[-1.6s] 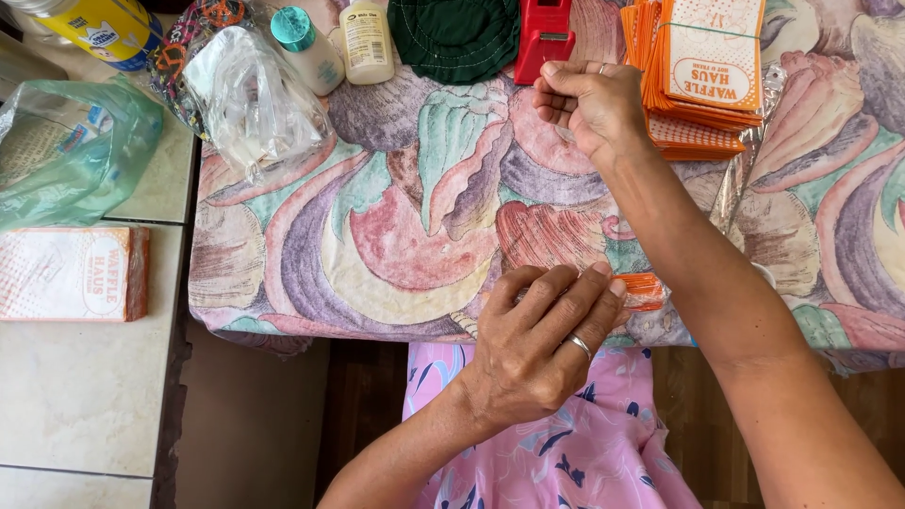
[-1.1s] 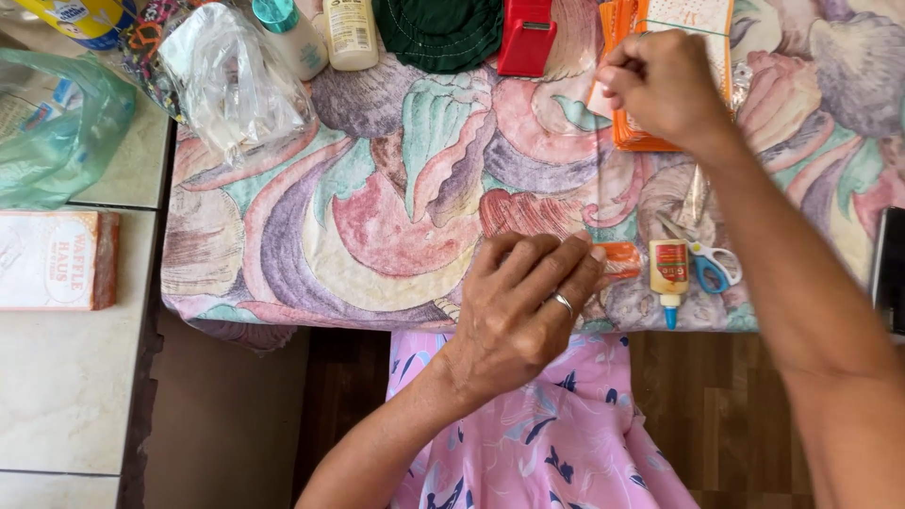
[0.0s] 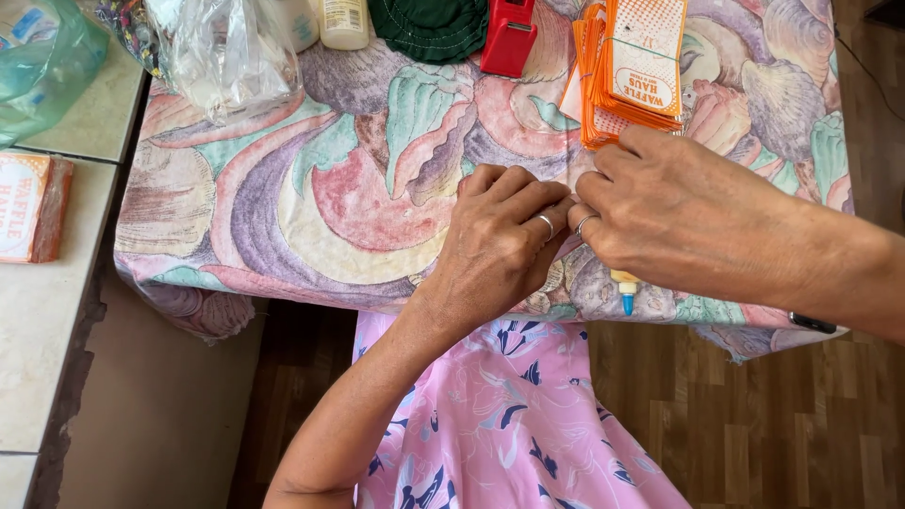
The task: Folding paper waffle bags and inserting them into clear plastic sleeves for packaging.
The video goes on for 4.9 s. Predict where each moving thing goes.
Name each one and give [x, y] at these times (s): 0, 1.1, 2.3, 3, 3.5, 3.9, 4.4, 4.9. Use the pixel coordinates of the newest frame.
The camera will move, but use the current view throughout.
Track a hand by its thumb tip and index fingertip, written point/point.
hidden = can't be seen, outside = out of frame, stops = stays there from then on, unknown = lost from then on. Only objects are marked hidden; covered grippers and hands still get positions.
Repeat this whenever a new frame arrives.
plastic-wrapped pack of orange waffle bags: [564, 235] [554, 252] [550, 221] [536, 226] [534, 234] [548, 208] [535, 216] [543, 204]
left hand: [578, 212]/[570, 214] [576, 258]/[591, 246] [541, 214]/[544, 210] [539, 202]/[528, 171] [531, 190]/[527, 186] [535, 191]/[526, 190] [508, 198]/[506, 186] [506, 193]/[502, 184]
right hand: [605, 206]/[619, 219] [587, 253]/[562, 243] [550, 214]/[561, 221] [551, 206]/[557, 204] [555, 200]/[561, 192] [536, 206]/[543, 194] [533, 220]/[537, 201] [562, 124]/[565, 134]

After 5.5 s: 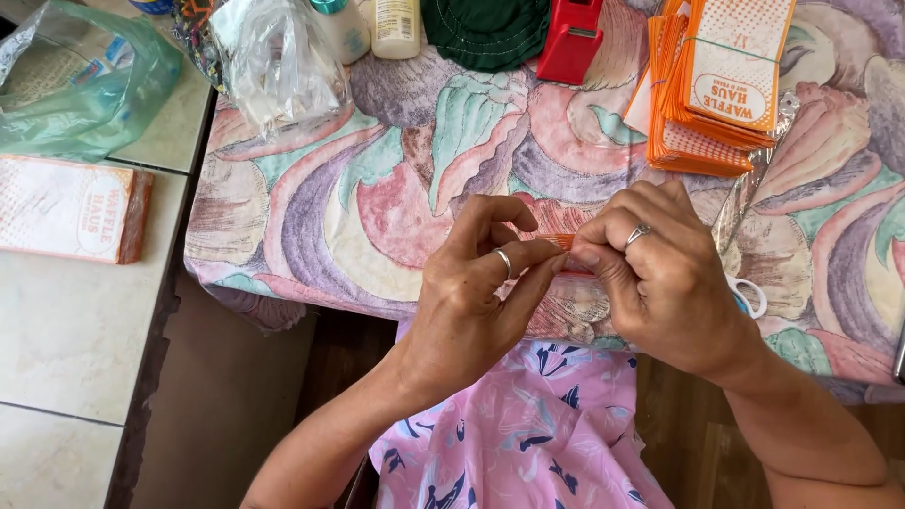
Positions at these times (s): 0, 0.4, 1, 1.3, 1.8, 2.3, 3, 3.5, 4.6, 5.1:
plastic-wrapped pack of orange waffle bags: [573, 254] [583, 257] [590, 250] [595, 251] [593, 249] [592, 249] [585, 248] [551, 286] [579, 310] [589, 295]
left hand: [559, 259]/[563, 247] [556, 246]/[555, 246] [549, 239]/[550, 231] [547, 239]/[553, 236] [545, 239]/[553, 237] [545, 240]/[556, 238] [546, 236]/[555, 235] [549, 224]/[545, 237] [540, 278]/[554, 278] [555, 311]/[549, 268]
right hand: [577, 236]/[591, 252] [571, 238]/[580, 239] [649, 109]/[646, 103] [610, 4]/[599, 27] [585, 9]/[598, 15] [569, 65]/[571, 66] [649, 118]/[655, 133] [584, 266]/[582, 277] [559, 256]/[578, 263] [553, 254]/[543, 230]

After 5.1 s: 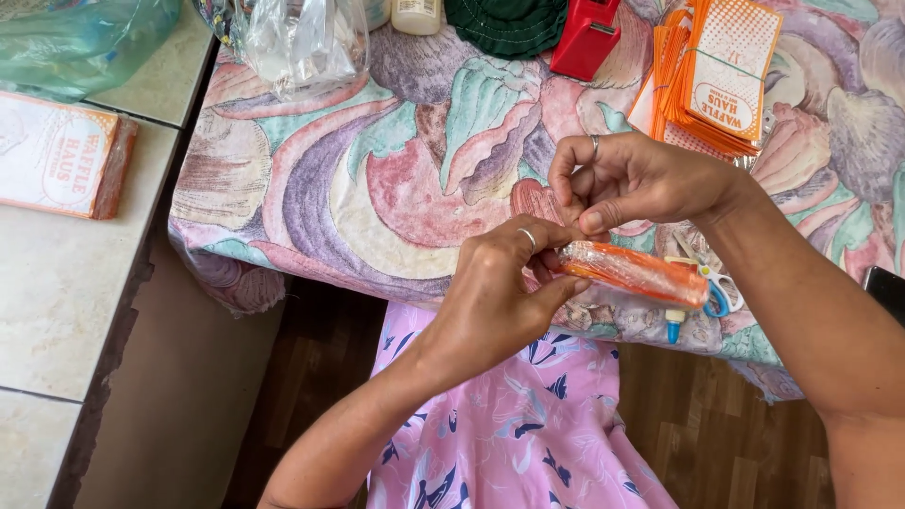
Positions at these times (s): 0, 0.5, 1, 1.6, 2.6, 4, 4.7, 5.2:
plastic-wrapped pack of orange waffle bags: [617, 269] [625, 251] [644, 219] [665, 234] [647, 233] [645, 234] [638, 222] [634, 247]
left hand: [585, 282]/[581, 240] [587, 269]/[594, 215] [600, 234]/[586, 158] [669, 251]/[660, 238] [648, 222]/[653, 224] [646, 223]/[651, 222] [638, 210]/[639, 205] [628, 240]/[624, 243]
right hand: [580, 230]/[571, 206] [574, 232]/[550, 222] [664, 255]/[676, 210] [668, 239]/[684, 240] [596, 11]/[606, 18] [631, 74]/[620, 81] [689, 249]/[667, 230] [699, 262]/[700, 264]

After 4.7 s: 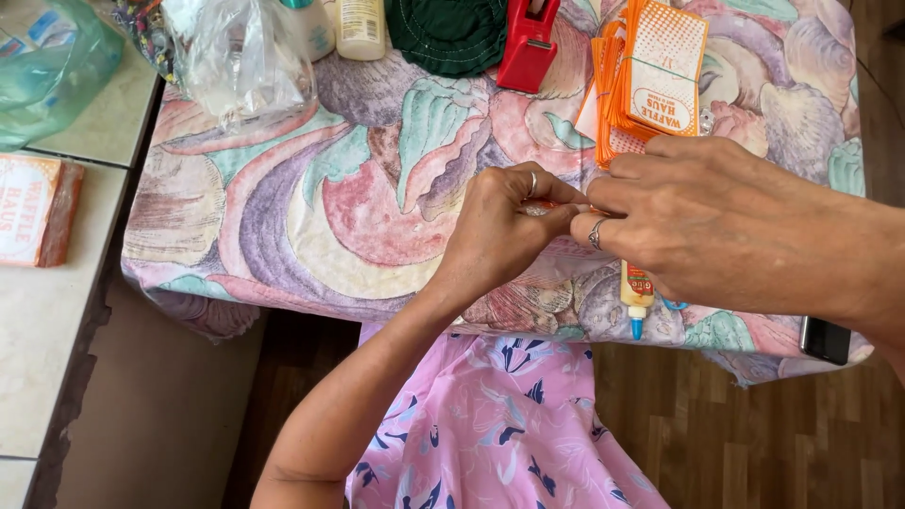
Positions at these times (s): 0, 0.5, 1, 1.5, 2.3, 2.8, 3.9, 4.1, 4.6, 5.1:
plastic-wrapped pack of orange waffle bags: [583, 222] [581, 246] [574, 272] [580, 234] [521, 239] [537, 238] [492, 253] [492, 253] [496, 256] [511, 210]
left hand: [582, 211]/[583, 206] [575, 240]/[570, 243] [587, 268]/[586, 273] [590, 241]/[581, 200] [506, 251]/[507, 241] [549, 253]/[546, 236] [491, 313]/[448, 191] [490, 323]/[450, 193] [450, 320]/[457, 221] [458, 234]/[429, 175]
right hand: [631, 244]/[609, 228] [644, 255]/[645, 258] [595, 252]/[598, 256] [591, 201]/[578, 204] [575, 273]/[586, 209] [574, 256]/[576, 232] [496, 332]/[539, 210] [493, 334]/[537, 212] [519, 320]/[529, 226] [549, 242]/[572, 190]

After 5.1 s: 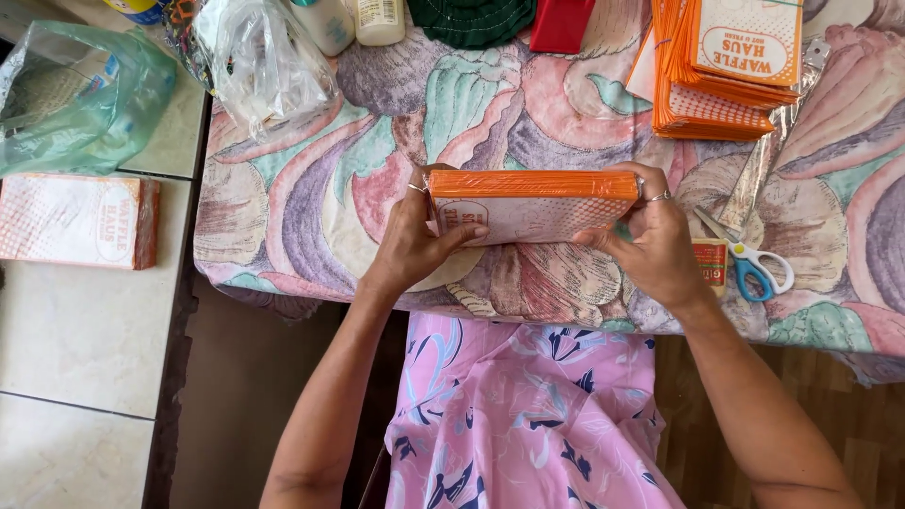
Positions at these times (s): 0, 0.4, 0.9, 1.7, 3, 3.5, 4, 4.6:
clear plastic bag with white sheets: [264, 62] [264, 62] [264, 62] [264, 62] [252, 42] [344, 159] [416, 168] [400, 145]
left hand: [482, 229]/[448, 169] [475, 188]/[443, 164] [495, 174]/[457, 124] [526, 308]/[533, 186] [243, 114]/[240, 96] outside [360, 237]/[331, 241] [348, 223]/[283, 171]
right hand: [583, 234]/[610, 174] [597, 209]/[620, 181] [579, 218]/[632, 148] [555, 288]/[562, 181] [367, 143]/[331, 92] [377, 38]/[416, 65] [478, 78]/[473, 59] [480, 129]/[459, 97]

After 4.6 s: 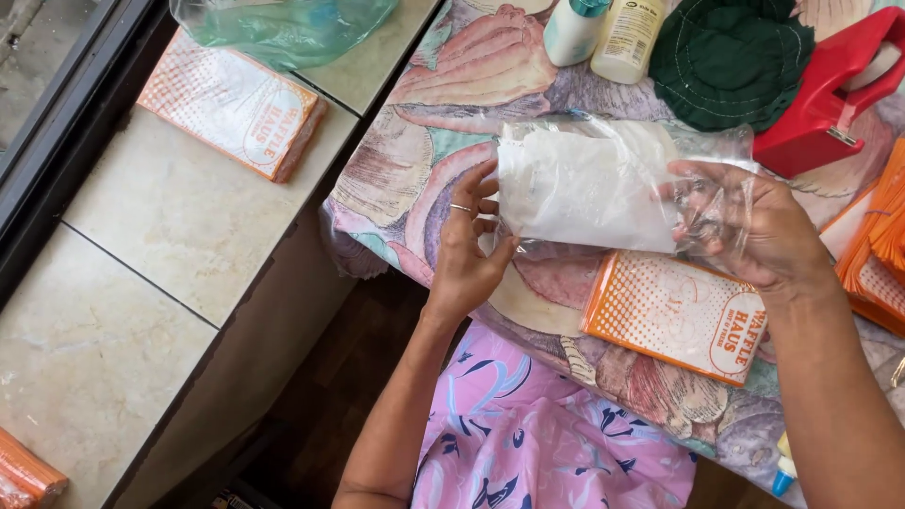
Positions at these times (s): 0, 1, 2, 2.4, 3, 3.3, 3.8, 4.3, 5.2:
clear plastic bag with white sheets: [601, 187] [606, 171] [594, 172] [598, 175] [536, 144] stops
left hand: [518, 238]/[493, 164] [530, 184]/[485, 118] [523, 170]/[508, 132] [519, 165]/[499, 124] [530, 144]/[540, 117] [676, 312]/[683, 311] [676, 327]/[684, 307] [695, 314]/[681, 294] [702, 331]/[694, 308]
right hand: [698, 214]/[677, 167] [615, 186]/[579, 147] [541, 135]/[523, 105] [538, 119]/[539, 114] [751, 317]/[741, 320] [688, 312]/[686, 307] [711, 295]/[709, 292] [720, 286]/[720, 284] [727, 309]/[713, 298]

